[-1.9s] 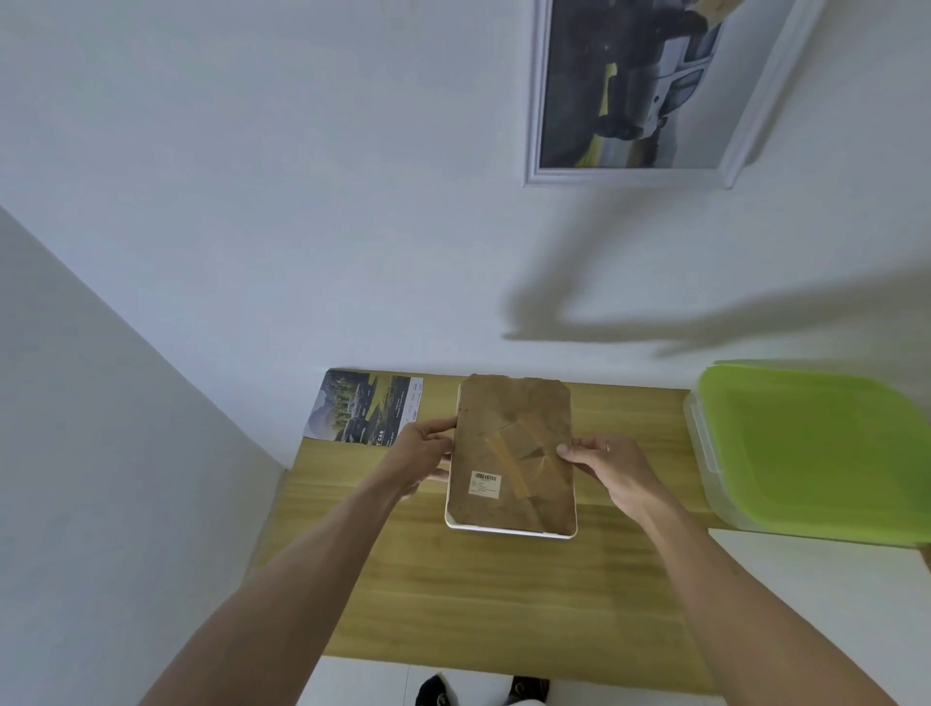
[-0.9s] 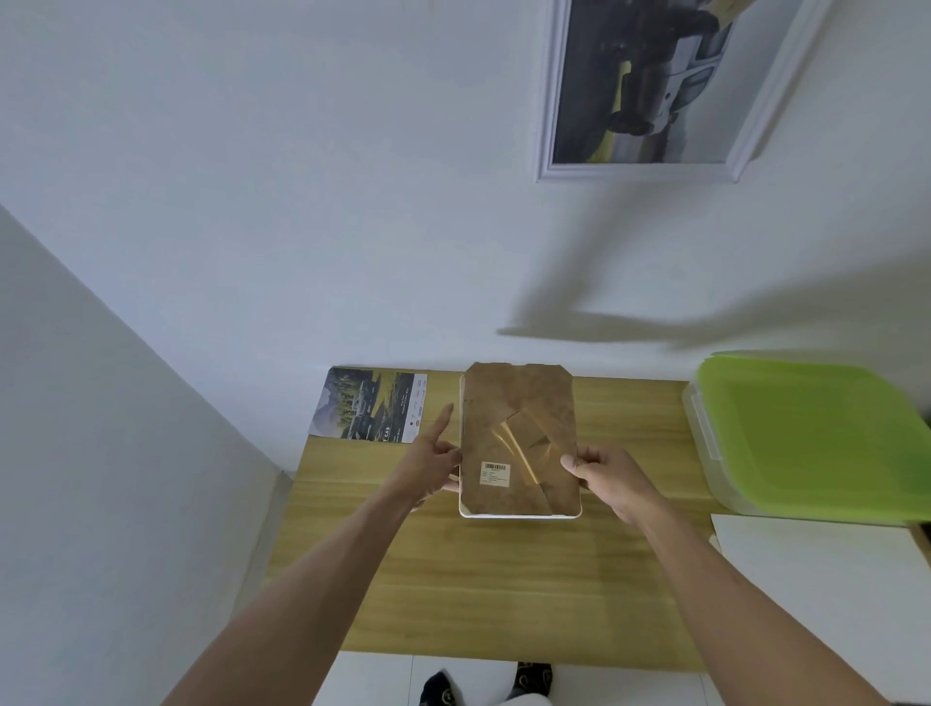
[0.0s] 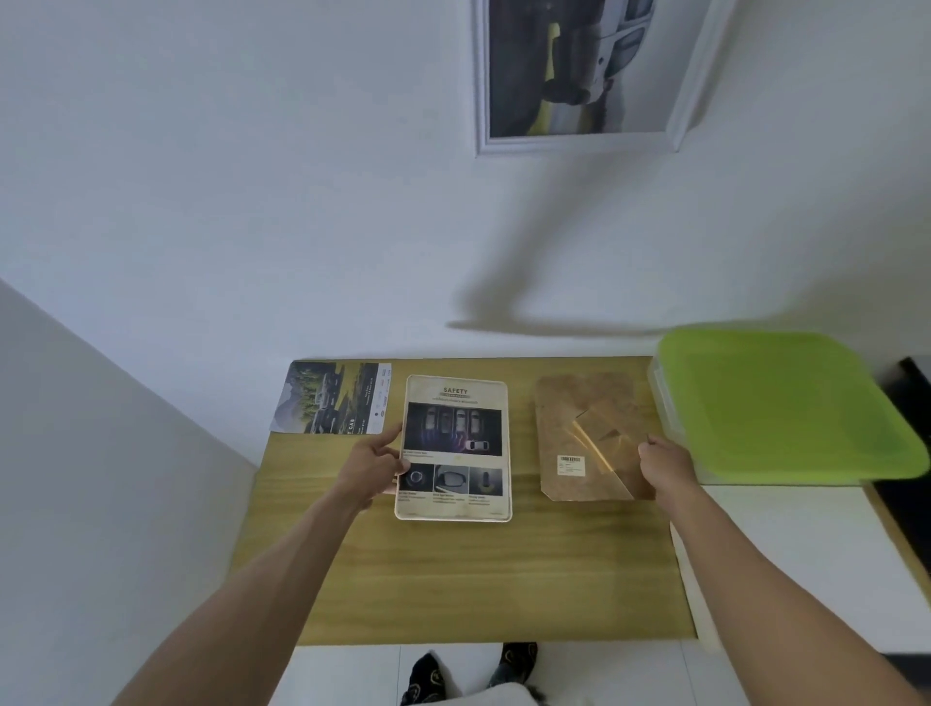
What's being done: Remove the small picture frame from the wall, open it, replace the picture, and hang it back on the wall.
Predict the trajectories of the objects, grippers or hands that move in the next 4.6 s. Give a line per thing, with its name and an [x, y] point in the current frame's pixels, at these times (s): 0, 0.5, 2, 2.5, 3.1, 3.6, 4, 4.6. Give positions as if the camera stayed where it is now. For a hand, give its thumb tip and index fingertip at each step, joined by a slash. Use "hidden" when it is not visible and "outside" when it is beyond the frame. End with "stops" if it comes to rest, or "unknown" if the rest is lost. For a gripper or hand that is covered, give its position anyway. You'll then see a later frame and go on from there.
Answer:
small white picture frame: [454, 448] [478, 454] [462, 479] stops
printed car safety sheet: [454, 447] [480, 452] [460, 476] [460, 476] [460, 476] [460, 476] [460, 477] [450, 477]
left hand: [404, 470]/[400, 427] [431, 476]/[425, 434] [450, 498]/[426, 470] [452, 505]/[408, 466] [427, 504]/[422, 477] [446, 463]/[410, 416] [437, 452]/[429, 423] [419, 446]/[406, 424]
right hand: [651, 458]/[637, 458] [643, 452]/[648, 449] [486, 500]/[510, 471] [468, 500]/[495, 463] [468, 506]/[470, 476] [475, 456]/[503, 415] [474, 452]/[501, 415] [488, 447]/[503, 439]

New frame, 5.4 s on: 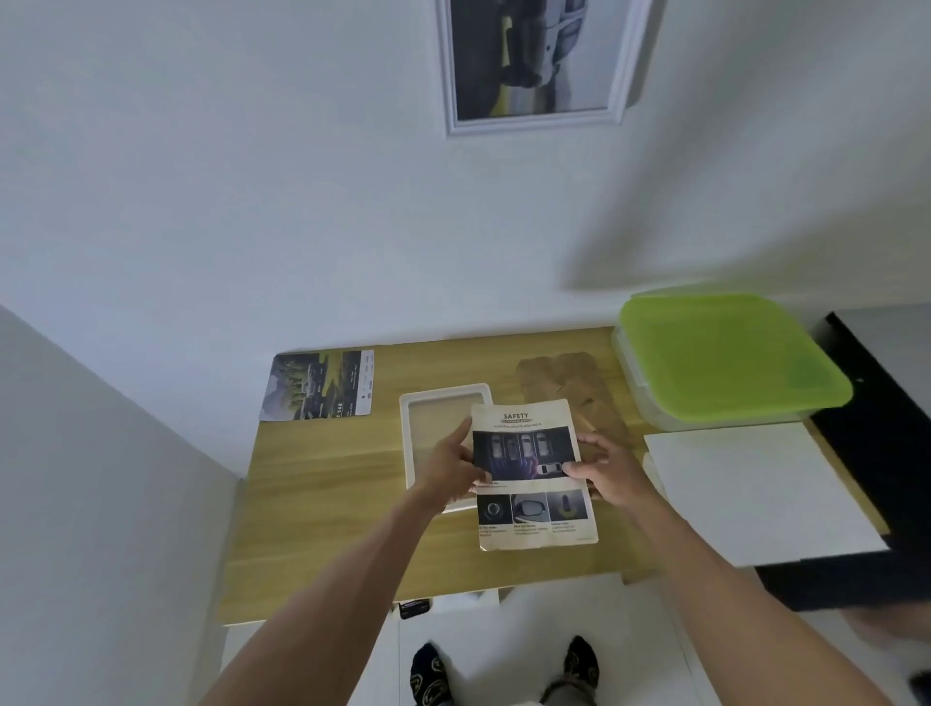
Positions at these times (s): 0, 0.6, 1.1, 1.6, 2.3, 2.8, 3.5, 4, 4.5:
printed car safety sheet: [529, 473] [722, 509] [731, 490] [730, 489] [699, 470] stops
truck picture with specification back: [319, 384] [319, 384] [319, 384] [319, 384] [319, 384] [319, 384] [316, 388] [321, 383] [422, 360]
left hand: [485, 484]/[471, 420] [666, 516]/[655, 457] [676, 494]/[664, 460] [676, 487]/[664, 472] [433, 418]/[412, 399] [324, 410]/[304, 387] [314, 404]/[301, 412] [320, 380]/[305, 379] [388, 355]/[333, 338]
right hand: [565, 472]/[571, 441] [747, 510]/[744, 490] [743, 489]/[744, 462] [730, 485]/[729, 457] [490, 420]/[489, 394] [348, 405]/[350, 376] [344, 422]/[334, 393] [356, 380]/[337, 368] [472, 345]/[459, 347]

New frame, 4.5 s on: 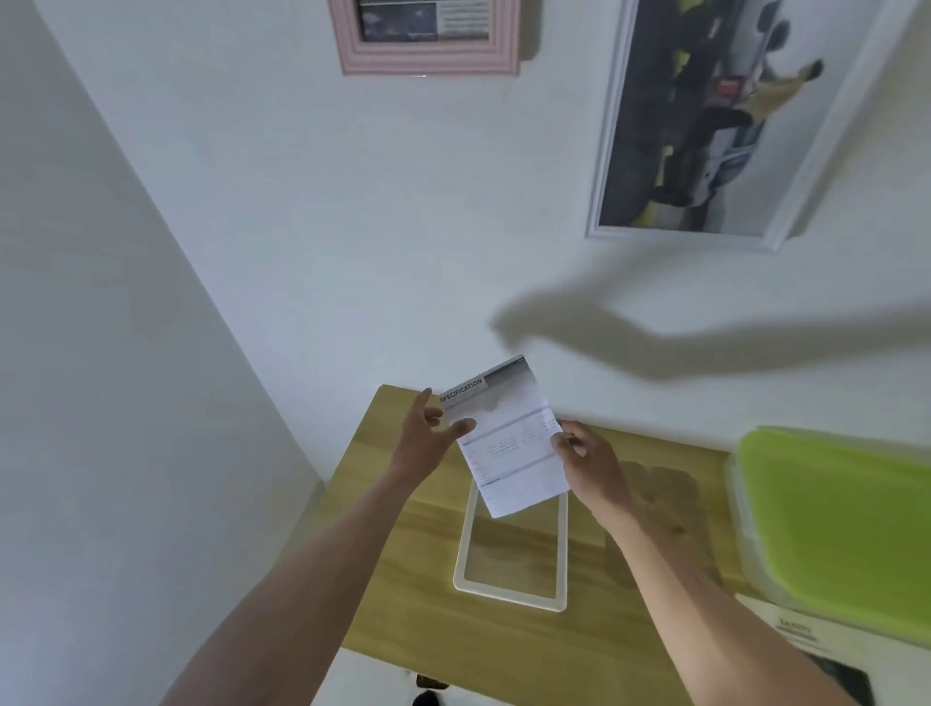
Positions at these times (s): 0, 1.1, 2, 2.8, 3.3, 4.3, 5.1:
brown frame backing board: [660, 524] [660, 524] [660, 524] [660, 524] [647, 526] [516, 528] [515, 533]
truck picture with specification back: [506, 435] [514, 528] [512, 528] [512, 525] [512, 525] hidden hidden
left hand: [475, 422]/[432, 390] [473, 527]/[475, 501] [478, 532]/[475, 506] [603, 531]/[590, 503] [607, 531]/[601, 515] [464, 555]/[471, 535] [470, 570]/[468, 520]
right hand: [560, 435]/[546, 434] [548, 539]/[560, 505] [541, 538]/[555, 507] [676, 539]/[700, 514] [684, 542]/[689, 548] [545, 583]/[568, 539] [546, 577]/[567, 512]

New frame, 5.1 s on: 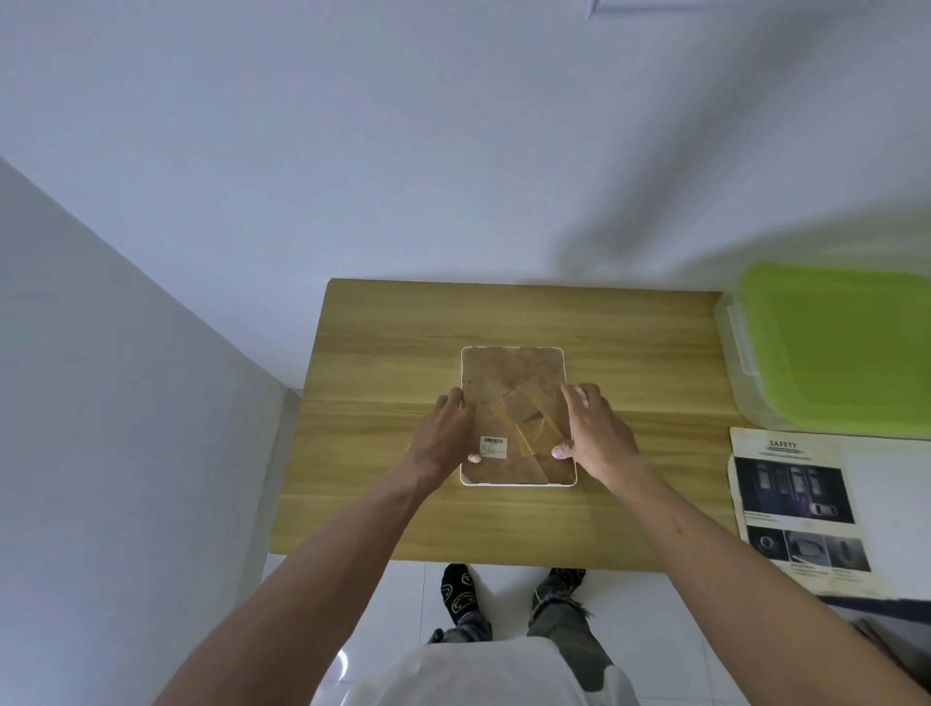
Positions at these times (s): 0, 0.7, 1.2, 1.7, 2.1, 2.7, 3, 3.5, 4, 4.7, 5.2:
small white picture frame: [516, 415] [516, 415] [518, 417] [561, 382] [676, 341] outside outside hidden hidden hidden hidden
brown frame backing board: [516, 415] [517, 415] [518, 417] [561, 380] [680, 341] hidden hidden hidden hidden hidden hidden
left hand: [479, 462]/[466, 414] [478, 452]/[495, 356] [492, 448]/[482, 411] [521, 397]/[520, 369] [641, 353]/[666, 331] outside outside unknown
right hand: [555, 453]/[568, 386] [557, 457]/[534, 360] [544, 435]/[548, 404] [597, 377]/[607, 356] [714, 301]/[707, 305] outside outside unknown

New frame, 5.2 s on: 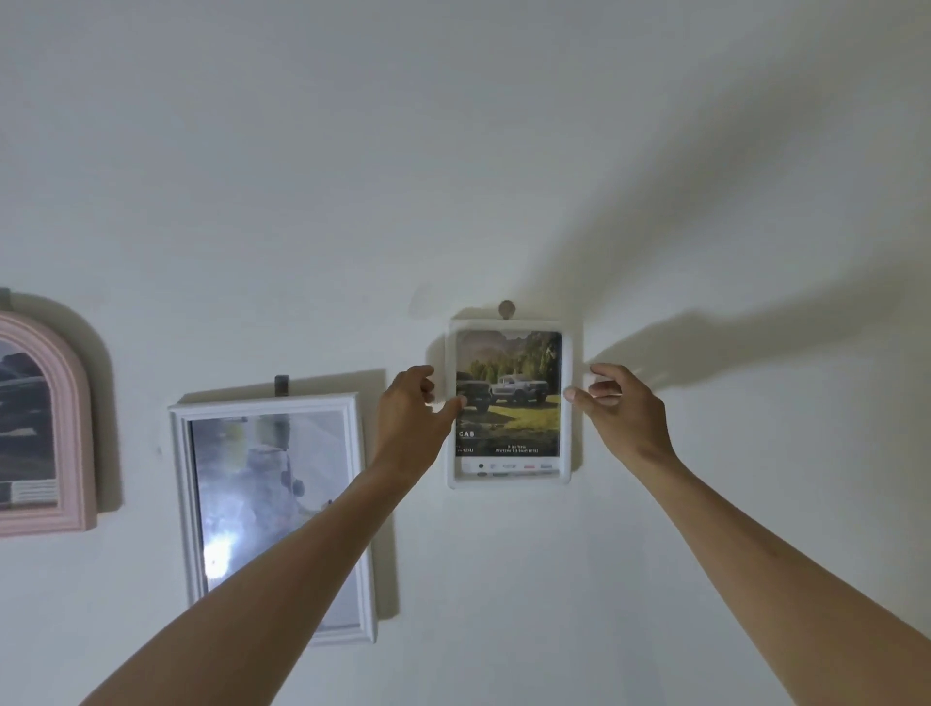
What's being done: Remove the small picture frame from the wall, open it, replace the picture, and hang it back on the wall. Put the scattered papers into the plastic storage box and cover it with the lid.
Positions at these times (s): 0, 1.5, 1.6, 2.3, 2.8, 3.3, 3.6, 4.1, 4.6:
left hand: [463, 395]/[432, 367] outside outside outside outside outside outside outside outside
right hand: [568, 389]/[588, 369] outside outside outside outside outside outside outside outside

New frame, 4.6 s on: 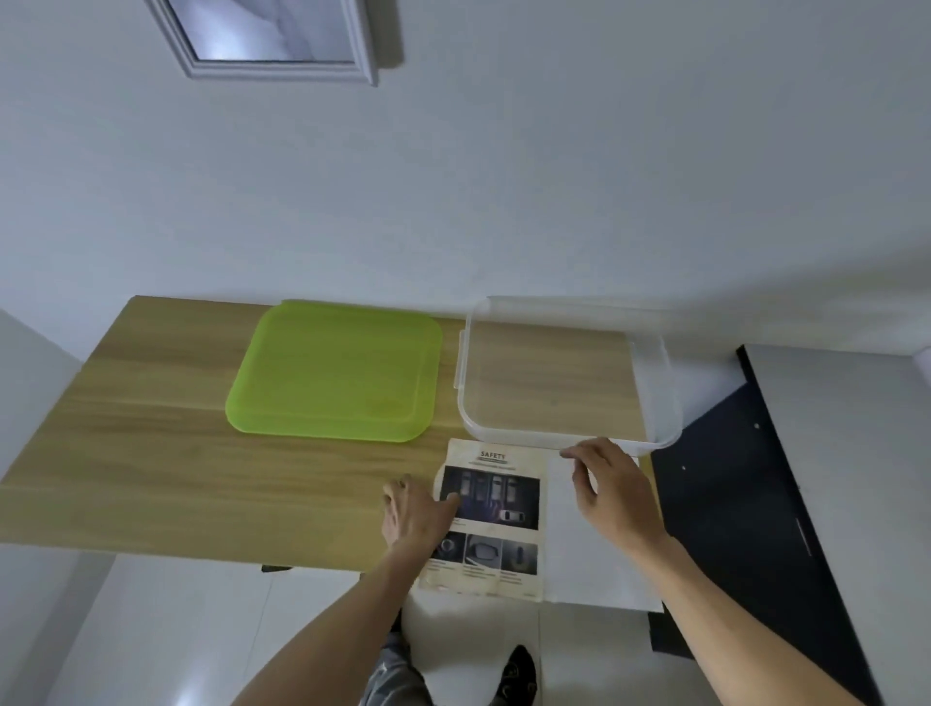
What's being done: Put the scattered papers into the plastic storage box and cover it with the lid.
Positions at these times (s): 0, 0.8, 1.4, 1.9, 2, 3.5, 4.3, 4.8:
printed car safety sheet: [486, 515] [491, 518] [482, 530] [451, 517] [452, 506] [518, 385] stops
stack of white papers: [566, 527] [567, 528] [565, 541] [543, 529] [547, 520] [580, 392] stops
left hand: [457, 495]/[414, 487] [474, 524]/[443, 516] [445, 568]/[441, 516] [404, 558]/[399, 501] [404, 545]/[400, 487] [499, 402]/[478, 366] [528, 381]/[512, 366] [360, 350]/[337, 336]
right hand: [579, 470]/[568, 456] [607, 547]/[637, 514] [630, 554]/[633, 519] [621, 551]/[628, 511] [628, 543]/[633, 502] [641, 395]/[626, 377] [569, 385]/[570, 352] [406, 353]/[405, 333]

